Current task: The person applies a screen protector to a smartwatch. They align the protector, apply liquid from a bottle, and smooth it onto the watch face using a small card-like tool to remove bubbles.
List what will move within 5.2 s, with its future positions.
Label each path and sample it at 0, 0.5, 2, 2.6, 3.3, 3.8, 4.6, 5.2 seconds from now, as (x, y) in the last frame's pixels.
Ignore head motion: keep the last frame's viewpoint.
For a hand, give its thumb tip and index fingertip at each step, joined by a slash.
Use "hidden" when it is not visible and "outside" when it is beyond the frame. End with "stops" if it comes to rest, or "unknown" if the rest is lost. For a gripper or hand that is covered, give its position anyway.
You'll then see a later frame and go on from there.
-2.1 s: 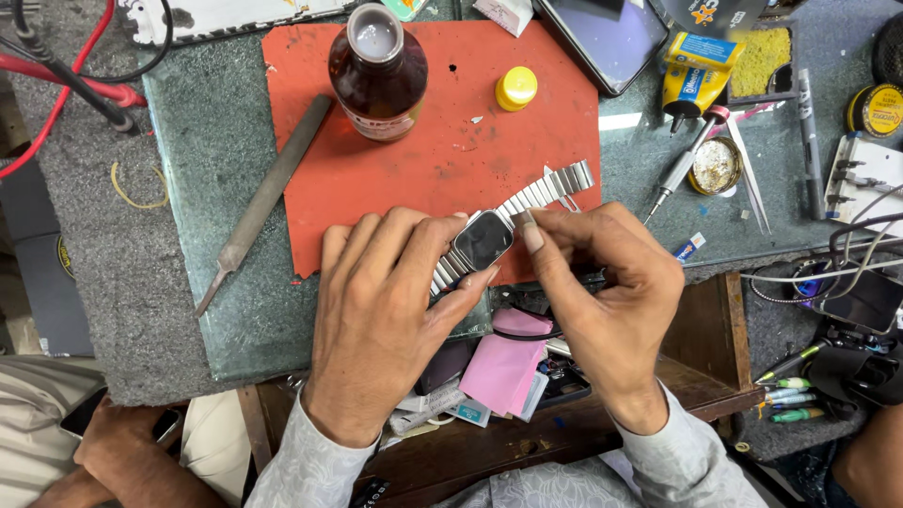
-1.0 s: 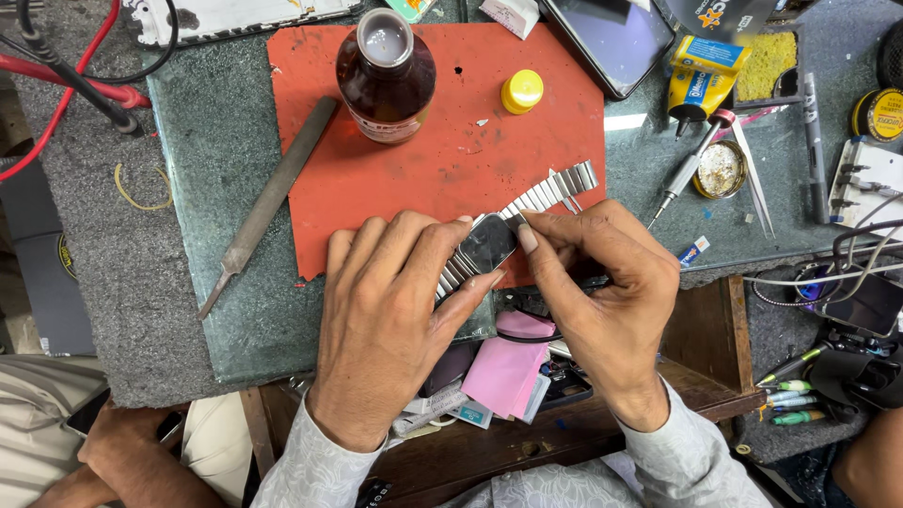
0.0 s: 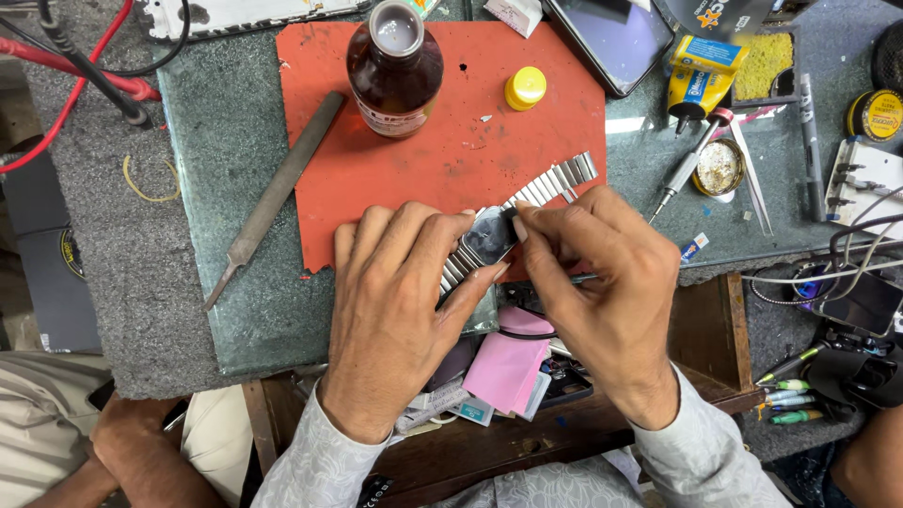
small metal razor blade: (511, 217) (507, 220) (513, 218) (514, 217) (517, 217) (518, 216) (575, 214) (596, 232)
left hand: (498, 272)/(468, 226) (496, 275)/(466, 228) (500, 273)/(470, 228) (501, 274)/(468, 231) (504, 277)/(468, 234) (503, 277)/(470, 235) (486, 285)/(488, 216) (409, 262)/(437, 206)
right hand: (530, 232)/(527, 212) (518, 238)/(526, 222) (529, 231)/(527, 205) (529, 231)/(526, 206) (529, 230)/(530, 216) (531, 229)/(531, 218) (573, 215)/(576, 205) (586, 236)/(592, 231)

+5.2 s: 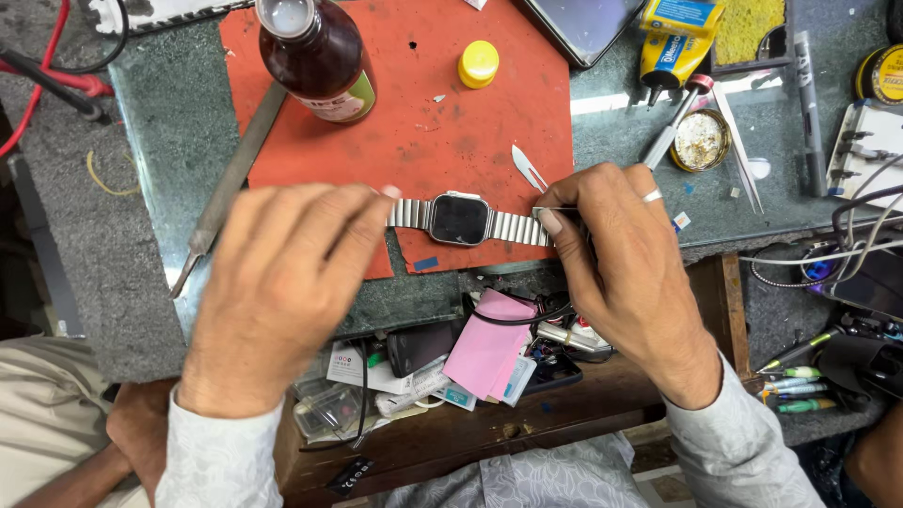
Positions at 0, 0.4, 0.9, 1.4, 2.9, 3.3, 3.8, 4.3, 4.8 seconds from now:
small metal razor blade: (553, 209) (568, 205) (521, 193) (516, 195) (487, 198) (481, 199) stops
left hand: (363, 242)/(383, 186) (463, 257)/(407, 200) (490, 269)/(429, 202) (477, 256)/(431, 200) (476, 250)/(436, 186) stops
right hand: (543, 213)/(549, 208) (557, 209)/(565, 203) (511, 203)/(513, 192) (508, 203)/(510, 195) (502, 214)/(497, 184) (499, 216)/(493, 179) (494, 220)/(485, 189) (494, 221)/(484, 188) (502, 218)/(486, 185)

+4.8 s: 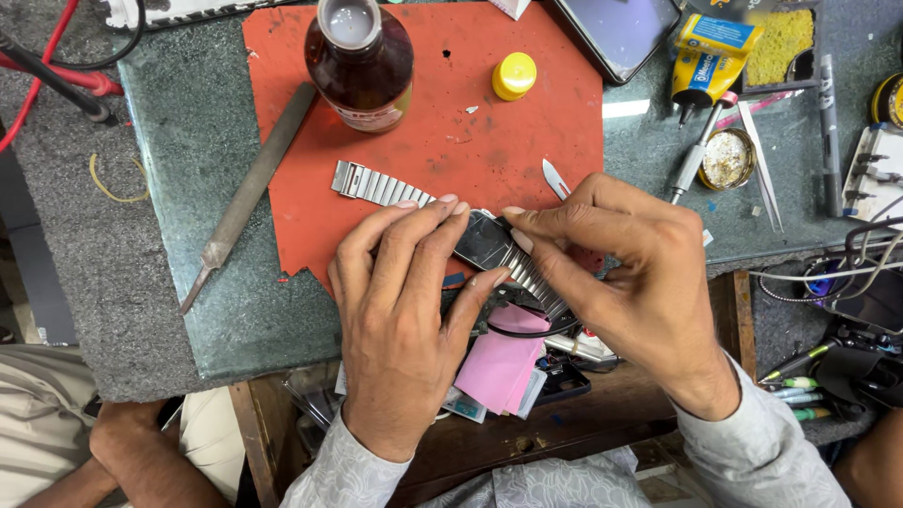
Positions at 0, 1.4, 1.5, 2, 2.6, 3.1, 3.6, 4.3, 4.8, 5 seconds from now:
right hand: (532, 244)/(518, 209) (528, 240)/(518, 210) (527, 240)/(520, 210) (531, 235)/(518, 209) (536, 230)/(531, 204) (534, 241)/(524, 207) (516, 248)/(521, 233) (535, 249)/(519, 214) stops

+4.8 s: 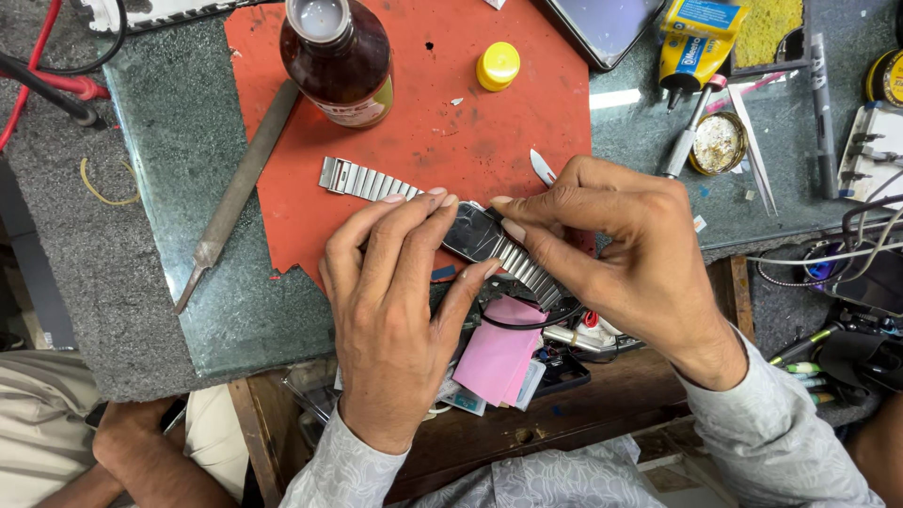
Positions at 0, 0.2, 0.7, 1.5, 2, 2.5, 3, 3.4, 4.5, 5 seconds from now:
smartwatch with silver metal band: (473, 231) (471, 231) (471, 232) (472, 233) (473, 232) (463, 256) (453, 223) stops
small metal razor blade: (497, 216) (496, 215) (496, 214) (499, 213) (504, 208) (517, 214) (533, 221) (563, 193) (503, 230) (501, 233)
brown bottle: (336, 62) (336, 62) (336, 62) (336, 62) (336, 62) (336, 62) (336, 62) (336, 62) (376, 132) (372, 132)
left hand: (494, 271)/(448, 204) (492, 271)/(449, 204) (492, 273)/(447, 204) (494, 273)/(449, 206) (495, 273)/(450, 203) (466, 297)/(455, 216) (454, 273)/(427, 206) (428, 259)/(371, 195) (388, 173)/(418, 121) (378, 159)/(410, 115)
right hand: (516, 233)/(501, 199) (520, 234)/(505, 200) (520, 235)/(505, 198) (520, 231)/(508, 201) (527, 220)/(516, 192) (531, 315)/(519, 300) (559, 232)/(556, 214) (580, 200)/(587, 175) (529, 226)/(515, 220) (528, 231)/(516, 222)

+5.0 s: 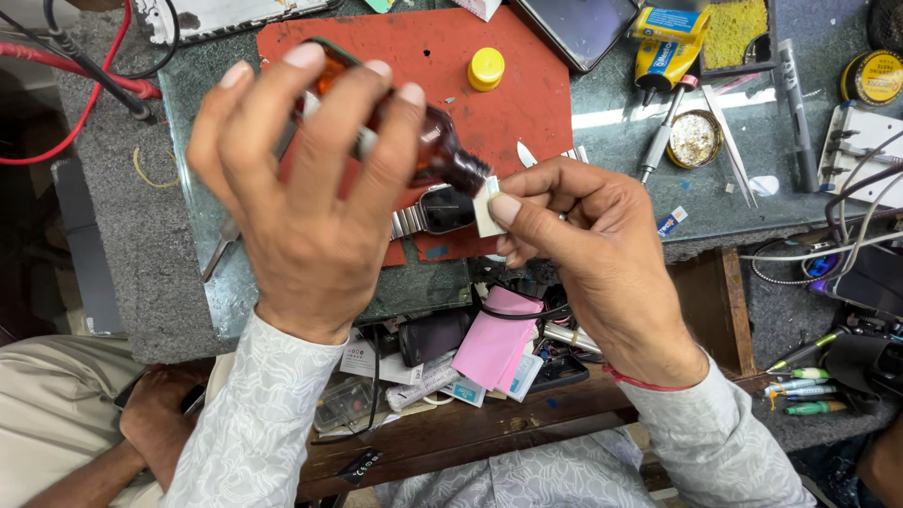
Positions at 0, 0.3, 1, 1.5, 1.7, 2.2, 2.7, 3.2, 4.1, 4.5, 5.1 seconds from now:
small metal razor blade: (487, 207) (490, 193) (466, 184) (461, 184) (462, 181) (459, 180) (456, 180) (448, 182) stops
brown bottle: (381, 120) (376, 85) stops
left hand: (385, 140)/(407, 99) (416, 130)/(352, 45) (457, 240)/(410, 189) (451, 235)/(424, 190) stops
right hand: (508, 203)/(500, 199) (505, 189)/(493, 183) (479, 180)/(465, 172) (476, 183)/(467, 169) (476, 180)/(469, 168) (478, 181)/(466, 165) (484, 186)/(463, 164) (491, 198)/(456, 178) (494, 203)/(456, 181) (492, 197)/(462, 181) (481, 195)/(465, 178)

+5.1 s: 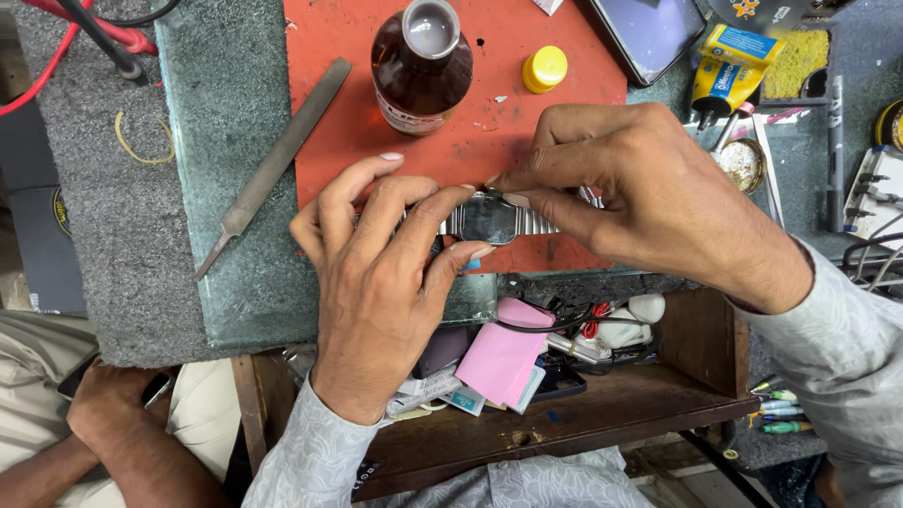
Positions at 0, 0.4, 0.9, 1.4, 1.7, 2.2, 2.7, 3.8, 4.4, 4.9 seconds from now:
small metal razor blade: (492, 190) (495, 191) (498, 192) (501, 192) (503, 191) (504, 191) (504, 191) (507, 191) (508, 190) (515, 182)
right hand: (528, 207)/(512, 187) (534, 208)/(514, 187) (535, 206)/(511, 185) (532, 205)/(511, 183) (533, 202)/(508, 181) (529, 202)/(508, 181) (525, 199)/(509, 180) (521, 202)/(510, 186) (517, 200)/(509, 192) (533, 187)/(513, 174)

